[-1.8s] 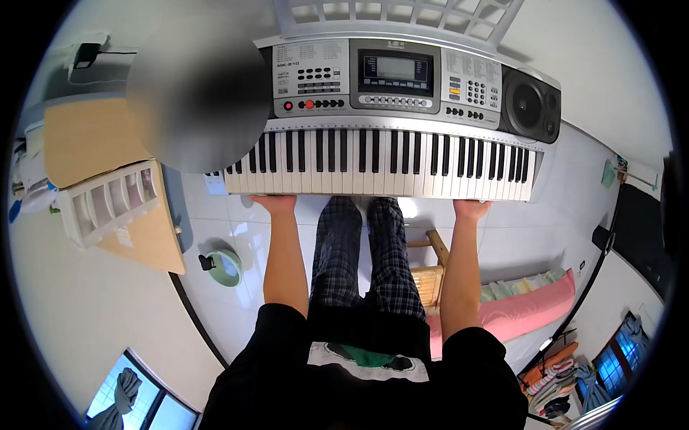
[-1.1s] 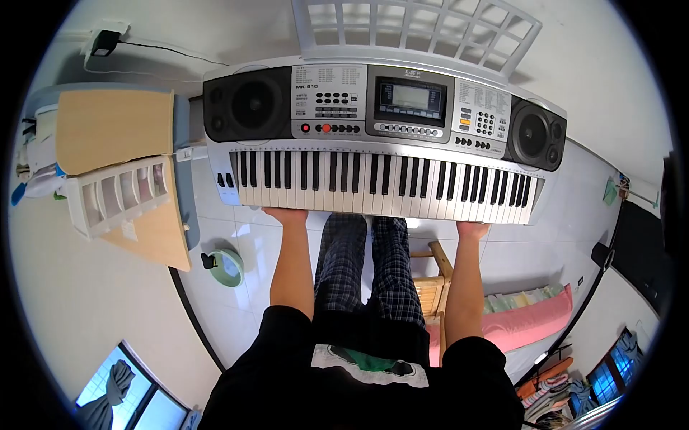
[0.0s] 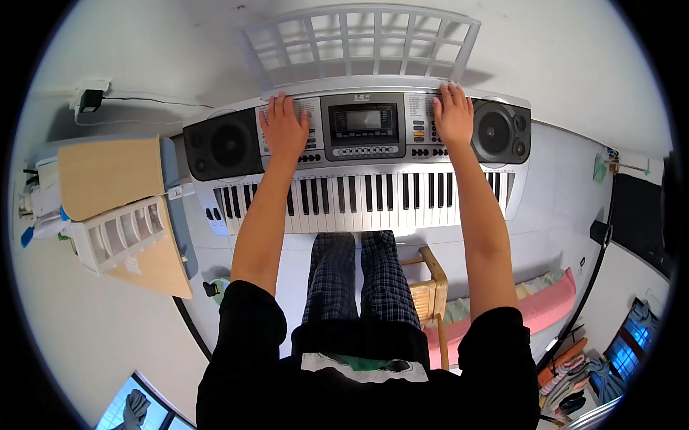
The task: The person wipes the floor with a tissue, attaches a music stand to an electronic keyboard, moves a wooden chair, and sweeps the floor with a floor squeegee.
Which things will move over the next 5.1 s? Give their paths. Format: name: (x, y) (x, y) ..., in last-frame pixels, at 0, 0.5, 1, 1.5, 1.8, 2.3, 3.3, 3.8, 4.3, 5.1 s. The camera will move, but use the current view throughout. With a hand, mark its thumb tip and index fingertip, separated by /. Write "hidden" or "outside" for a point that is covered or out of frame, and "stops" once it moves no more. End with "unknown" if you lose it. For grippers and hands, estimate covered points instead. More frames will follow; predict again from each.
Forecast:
pink broom-like floor squeegee: hidden hidden (377, 311) (377, 311) (377, 311) (377, 311) (367, 334) (367, 355) (329, 359) (244, 314)
left hand: (304, 112)/(290, 97) (313, 120)/(297, 100) (422, 406)/(440, 401) (381, 409)/(388, 408) (377, 420)/(385, 422) (388, 385)/(391, 383) (388, 375)/(396, 374) outside outside outside
right hand: (438, 100)/(446, 86) (443, 122)/(456, 100) (437, 374)/(438, 358) (356, 423)/(360, 417) (345, 422)/(346, 419) (375, 376)/(376, 375) (391, 379)/(389, 377) outside/(377, 429) outside (248, 391)/(248, 391)

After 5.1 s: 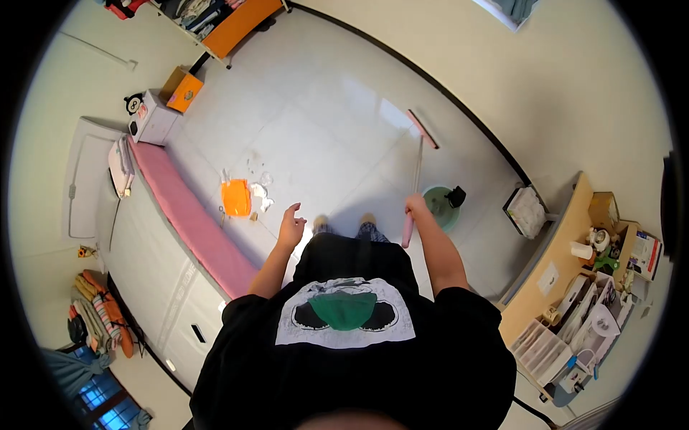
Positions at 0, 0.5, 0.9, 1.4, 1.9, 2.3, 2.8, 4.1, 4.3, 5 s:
pink broom-like floor squeegee: (417, 181) (397, 204) (331, 211) (353, 187) (326, 207) (330, 199) (295, 222) (351, 184) (342, 200) (310, 166)
left hand: (300, 221)/(297, 205) (286, 247)/(284, 233) (260, 264)/(258, 252) (248, 289)/(244, 280) (235, 278)/(231, 271) (237, 283)/(232, 274) (235, 289)/(230, 281) (230, 281)/(226, 273) (239, 277)/(236, 270) (249, 263)/(243, 255)
right hand: (404, 206)/(404, 208) (384, 217)/(384, 221) (319, 221)/(320, 215) (325, 206)/(330, 192) (312, 232)/(309, 216) (300, 224)/(303, 209) (263, 241)/(267, 228) (310, 202)/(318, 191) (303, 211)/(311, 200) (281, 181)/(282, 166)

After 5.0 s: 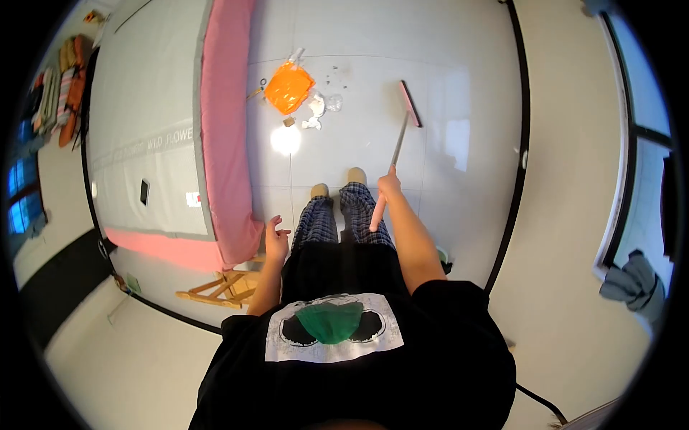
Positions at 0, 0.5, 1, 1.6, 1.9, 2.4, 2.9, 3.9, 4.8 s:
pink broom-like floor squeegee: (395, 156) (339, 153) (282, 216) (218, 299) (213, 307) (205, 283) (218, 303) (277, 344) (290, 343)
small wooden chair: (224, 289) (224, 289) (224, 289) (224, 289) (216, 335) (213, 315) (244, 356) (344, 361) (361, 320)
left hand: (281, 233)/(278, 217) (277, 256)/(268, 244) (263, 307)/(255, 302) (279, 347)/(272, 345) (230, 327)/(232, 327) (222, 298)/(226, 298) (270, 361)/(270, 358) (353, 366)/(357, 360) (341, 318)/(348, 305)
right hand: (383, 182)/(394, 164) (341, 184)/(346, 166) (289, 219)/(293, 220) (206, 291)/(211, 288) (203, 300)/(204, 294) (204, 279)/(206, 276) (210, 298)/(214, 297) (269, 340)/(265, 333) (265, 348)/(277, 346)

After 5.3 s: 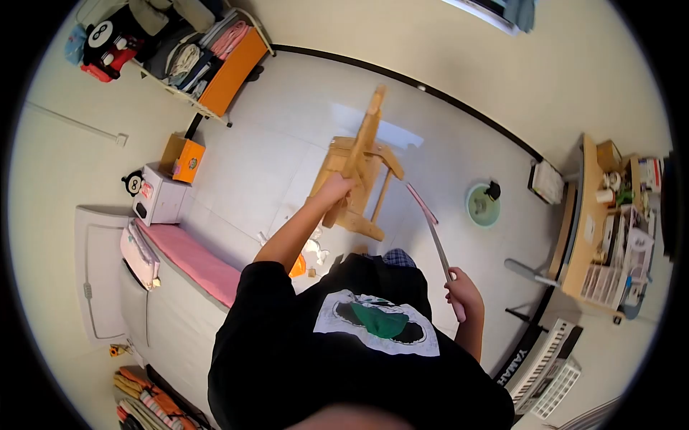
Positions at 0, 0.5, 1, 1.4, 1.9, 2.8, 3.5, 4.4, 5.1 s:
pink broom-like floor squeegee: (441, 255) (376, 85) (300, 25) (284, 22) (287, 25) (315, 29) (324, 46) (297, 88) (313, 164)
small wooden chair: (355, 177) (277, 124) (257, 104) (250, 85) (246, 77) (249, 84) stops
left hand: (352, 185)/(351, 190) (259, 91)/(261, 95) (224, 72)/(227, 73) (219, 55)/(222, 56) (222, 42)/(224, 42) (234, 41)/(233, 43) (315, 119)/(308, 127) (385, 135)/(381, 147) (431, 181)/(432, 193)
right hand: (448, 286)/(449, 270) (397, 94)/(392, 91) (315, 22)/(314, 22) (300, 19)/(298, 20) (306, 20)/(302, 22) (341, 18)/(334, 21) (346, 43)/(337, 45) (314, 78)/(306, 84) (337, 167)/(331, 165)

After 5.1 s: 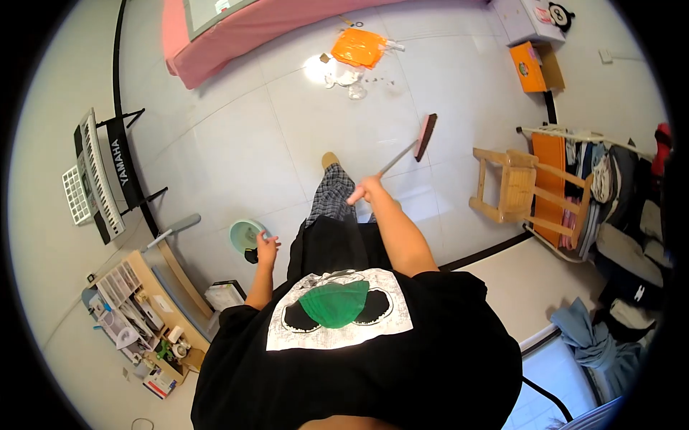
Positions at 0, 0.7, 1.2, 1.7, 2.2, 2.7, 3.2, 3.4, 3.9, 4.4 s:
pink broom-like floor squeegee: (392, 162) (402, 73) (453, 17) (431, 22) (392, 44) (381, 42) (331, 44) (304, 59) (232, 92) (191, 134)
left hand: (273, 239)/(266, 230) (268, 190)/(260, 183) (334, 139)/(325, 132) (342, 147)/(331, 138) (331, 162)/(321, 150) (309, 180)/(297, 170) (316, 224)/(304, 218) (319, 235)/(307, 229) (306, 253)/(294, 250) (291, 255)/(280, 252)
right hand: (364, 179)/(375, 175) (392, 95)/(404, 87) (447, 34)/(455, 30) (422, 46)/(431, 34) (399, 84)/(401, 65) (403, 77)/(399, 60) (330, 75)/(337, 57) (307, 89)/(311, 70) (242, 114)/(241, 98) (210, 140)/(205, 131)

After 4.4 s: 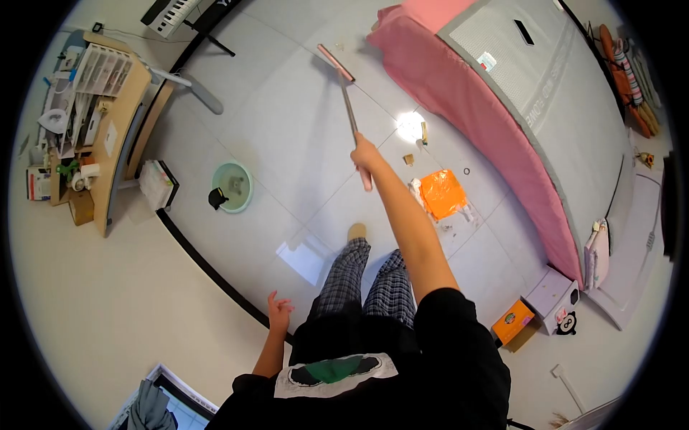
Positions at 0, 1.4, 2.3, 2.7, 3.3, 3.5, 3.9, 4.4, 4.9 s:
pink broom-like floor squeegee: (352, 118) (452, 210) (464, 279) (389, 227) (429, 306) (438, 317) (404, 292) (382, 277) (335, 258)
orange plastic bag: (442, 193) (423, 190) (426, 197) (396, 179) (346, 143) stops
crumpled white tissue: (416, 190) (416, 190) (416, 190) (416, 225) (384, 190) stops
clear plastic wrapper: (417, 222) (417, 222) (417, 222) (407, 233) (413, 244) stops
small yellow wrapper: (424, 132) (460, 155) (459, 158) (445, 148) (420, 119) stops
left hand: (284, 307)/(276, 292) (337, 307)/(334, 290) (326, 289)/(328, 270) (264, 241)/(270, 221) (271, 242)/(277, 224) (281, 258)/(291, 239) (280, 266)/(288, 247) (243, 242)/(252, 223) (190, 212)/(195, 195)
right hand: (359, 156)/(361, 135) (433, 241)/(444, 224) (435, 298)/(450, 289) (353, 252)/(375, 243) (393, 335)/(411, 320) (411, 330)/(427, 322) (368, 306)/(390, 300) (345, 308)/(366, 294) (302, 261)/(322, 258)

